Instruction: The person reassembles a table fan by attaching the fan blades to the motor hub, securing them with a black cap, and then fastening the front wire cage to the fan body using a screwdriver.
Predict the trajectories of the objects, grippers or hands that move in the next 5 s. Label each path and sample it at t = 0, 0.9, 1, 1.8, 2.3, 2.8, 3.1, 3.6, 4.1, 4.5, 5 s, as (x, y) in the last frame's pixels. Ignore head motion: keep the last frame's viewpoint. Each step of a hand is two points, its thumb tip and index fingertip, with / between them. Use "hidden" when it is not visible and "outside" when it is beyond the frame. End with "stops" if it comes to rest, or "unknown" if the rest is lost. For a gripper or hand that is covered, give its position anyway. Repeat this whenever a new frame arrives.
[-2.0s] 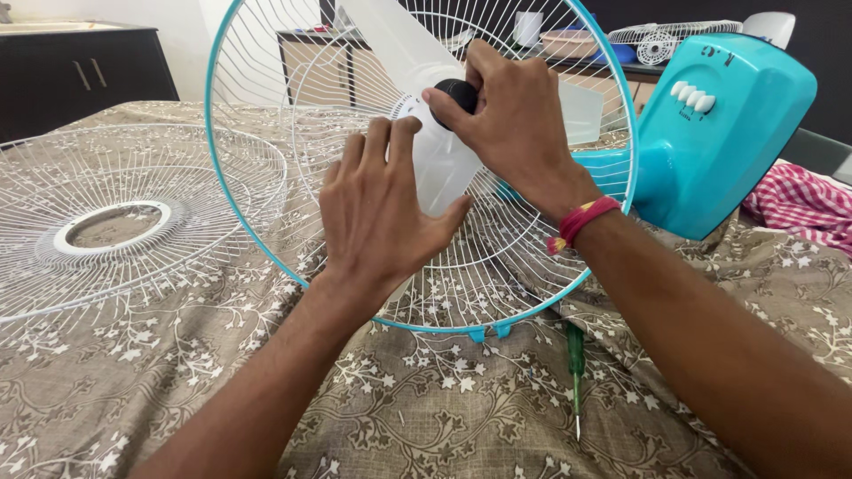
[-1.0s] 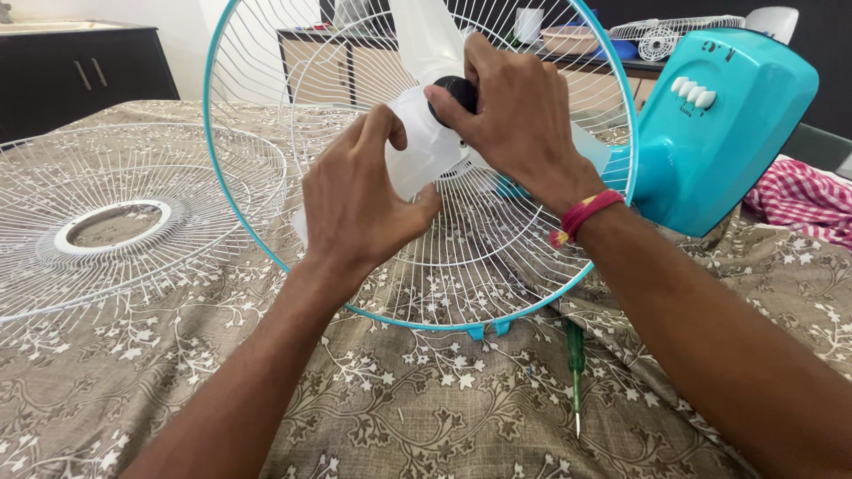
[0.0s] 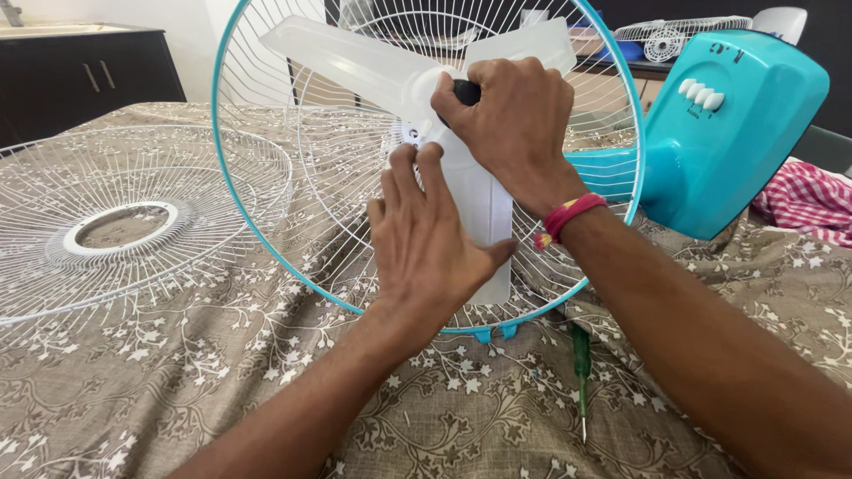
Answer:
translucent white fan blades: (433, 104) (434, 114) (434, 115) (428, 110) (431, 106) (427, 107) (430, 110) (431, 113) (456, 133) (482, 147) (473, 140)
black blade cap: (463, 96) (461, 94) (461, 95) (458, 96) (459, 91) (456, 94) (457, 96) (460, 92) (453, 112) (459, 103) (466, 93)
left hand: (511, 245)/(434, 150) (368, 187)/(353, 123) (345, 177)/(325, 115) (414, 176)/(390, 172) (512, 249)/(442, 155) (487, 259)/(430, 154) (468, 256)/(415, 155) (357, 213)/(307, 128) (472, 145)/(428, 121) (483, 76)/(459, 102) (464, 68)/(446, 96)
right hand: (440, 75)/(479, 102) (430, 90)/(482, 111) (429, 90)/(482, 111) (442, 72)/(461, 79) (455, 69)/(464, 68) (444, 71)/(462, 85) (444, 75)/(465, 86) (446, 73)/(466, 82) (508, 82)/(543, 102) (521, 162)/(551, 190) (482, 205)/(503, 251)

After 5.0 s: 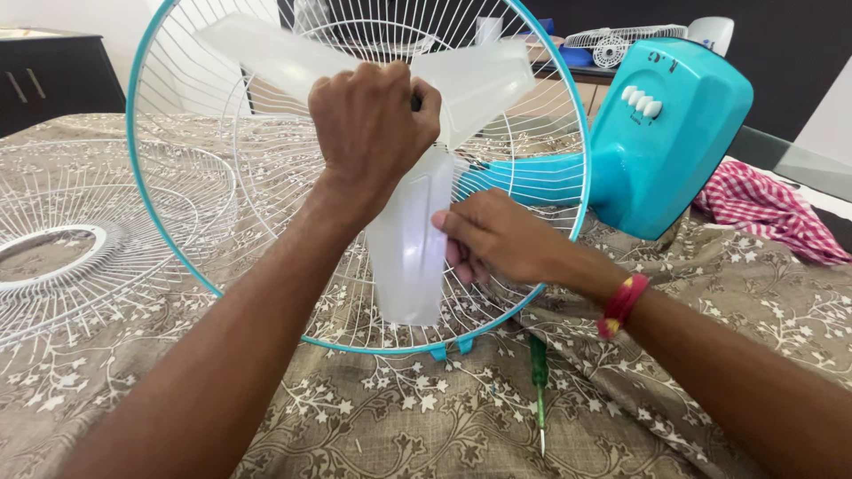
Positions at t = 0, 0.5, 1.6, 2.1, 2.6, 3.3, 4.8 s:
translucent white fan blades: (423, 149) (421, 148) (439, 134) (440, 138) (443, 121) (440, 136) (434, 83)
left hand: (411, 77)/(395, 105) (430, 88)/(396, 106) (432, 101)/(404, 98) (427, 100)/(406, 101) (424, 83)/(395, 101) (426, 93)/(398, 113) (418, 77)/(400, 93)
right hand: (435, 216)/(460, 261) (443, 202)/(481, 230) (462, 86)/(479, 107) (463, 89)/(477, 106) (466, 83)/(489, 103) (467, 90)/(503, 120) (464, 194)/(460, 221)

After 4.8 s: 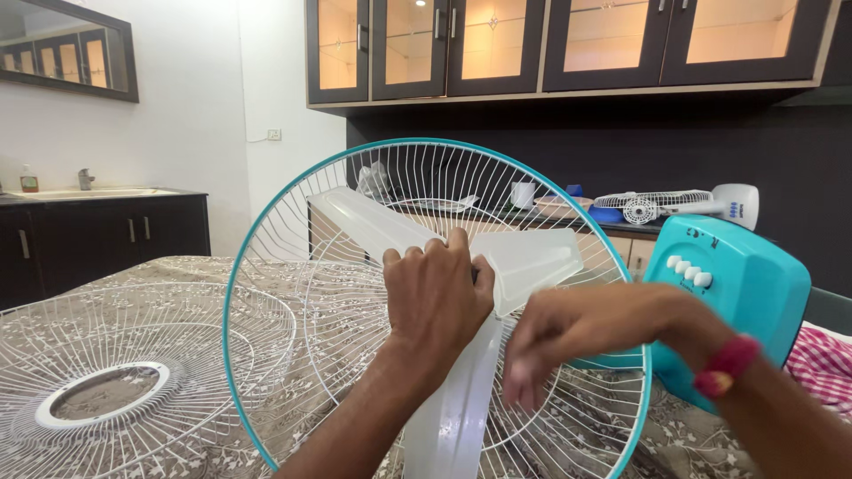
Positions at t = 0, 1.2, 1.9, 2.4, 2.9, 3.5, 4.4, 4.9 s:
translucent white fan blades: (497, 279) (477, 301) (477, 307) (474, 312) (484, 303) (443, 310) stops
black blade cap: (473, 273) (462, 267) hidden hidden hidden (447, 290) stops
white front wire cage: (105, 392) (105, 392) (105, 392) (105, 392) (105, 392) (105, 392) (34, 387) outside
left hand: (474, 256)/(457, 267) (461, 251)/(447, 284) (464, 254)/(450, 280) (462, 256)/(445, 283) (471, 266)/(475, 207) (489, 272)/(459, 202) (63, 463)/(38, 465) outside
right hand: (520, 370)/(514, 393) (497, 326)/(518, 340) (495, 341)/(504, 329) (502, 315)/(506, 363) (476, 342)/(490, 383) (515, 469)/outside (412, 477)/(403, 468) (404, 421)/(387, 394)

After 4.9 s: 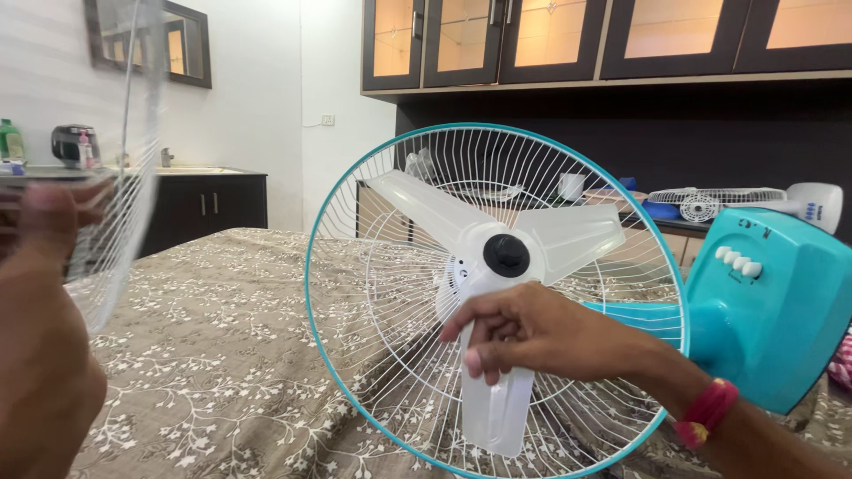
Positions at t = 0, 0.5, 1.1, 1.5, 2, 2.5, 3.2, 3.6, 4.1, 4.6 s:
white front wire cage: (120, 146) (298, 133) (490, 118) (523, 171) (516, 230) (514, 233) (518, 234) (517, 236) (515, 234) (509, 237)
right hand: (468, 361)/(449, 342) (523, 248)/(515, 227) (703, 174)/(618, 189) (690, 181)/(667, 198) (678, 203)/(664, 218) (662, 218)/(657, 231) (660, 204)/(647, 181) (619, 160)/(607, 176) (613, 159)/(592, 172) (632, 173)/(622, 193)

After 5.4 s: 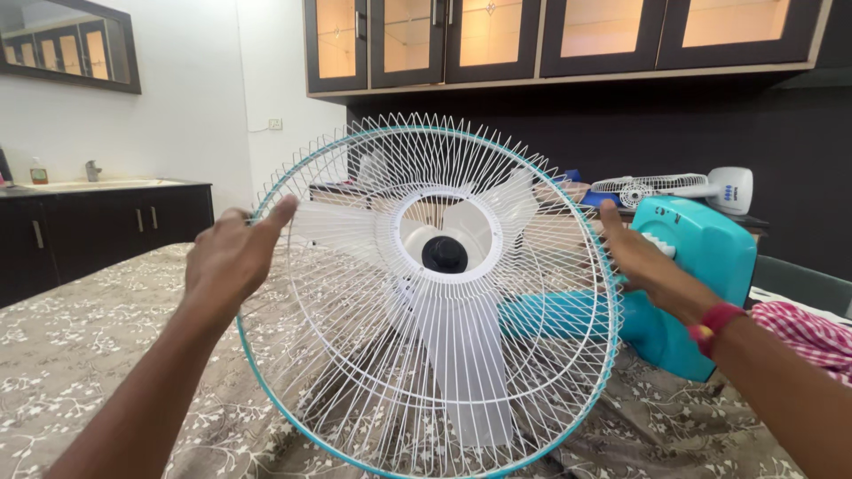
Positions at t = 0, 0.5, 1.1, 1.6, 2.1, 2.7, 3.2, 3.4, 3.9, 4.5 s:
translucent white fan blades: (445, 274) (445, 274) (448, 244) (449, 236) (453, 238) (452, 227) stops
black blade cap: (445, 255) (445, 255) (448, 226) (449, 208) (451, 210) (451, 203) stops
white front wire cage: (447, 234) (444, 238) (449, 205) (447, 185) stops
teal table fan body with rear cage: (528, 317) (527, 322) (530, 308) (530, 295) (536, 297) (535, 283) stops
green screwdriver: hidden outside outside outside outside outside (574, 408) (572, 380) (567, 319) (576, 294)
left hand: (288, 202)/(248, 234) (245, 296)/(255, 310) (275, 227)/(273, 274) (340, 202)/(306, 233) (390, 214)/(334, 174) (498, 317)/(469, 281) (494, 311)/(480, 296) (492, 312)/(478, 299) (493, 307)/(489, 299) (495, 307)/(494, 300)
right hand: (607, 204)/(603, 231) (630, 244)/(615, 275) (603, 239)/(573, 256) (582, 224)/(564, 245) (595, 237)/(571, 264) (609, 229)/(623, 241) outside outside (592, 324)/(576, 320) (604, 300)/(592, 291)

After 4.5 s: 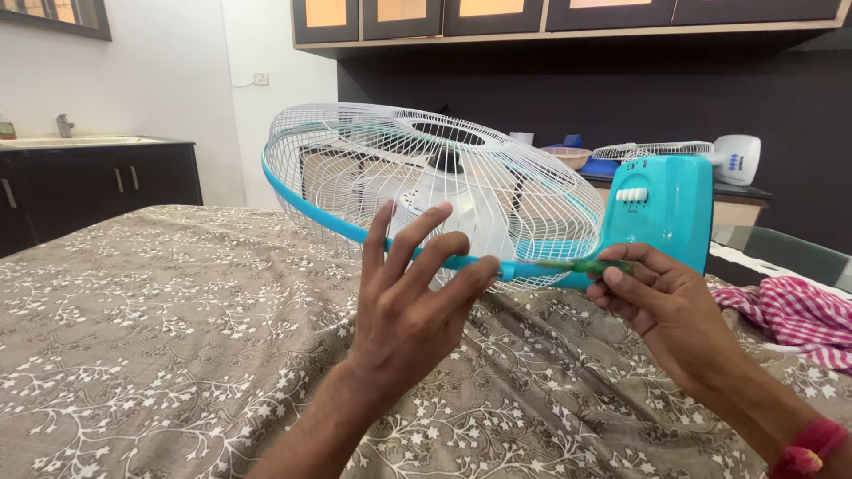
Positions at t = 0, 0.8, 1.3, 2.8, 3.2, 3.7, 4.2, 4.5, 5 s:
green screwdriver: (580, 266) (569, 275) stops
left hand: (493, 281)/(492, 273) (494, 282)/(493, 279) (497, 288)/(485, 275) (496, 279)/(458, 267) (488, 279)/(466, 264) (482, 276)/(477, 260) stops
right hand: (613, 274)/(600, 264) (612, 269)/(591, 280) (606, 269)/(593, 298) (589, 289)/(568, 278) (591, 290)/(575, 282) (590, 275)/(568, 277) (599, 267)/(573, 277) stops

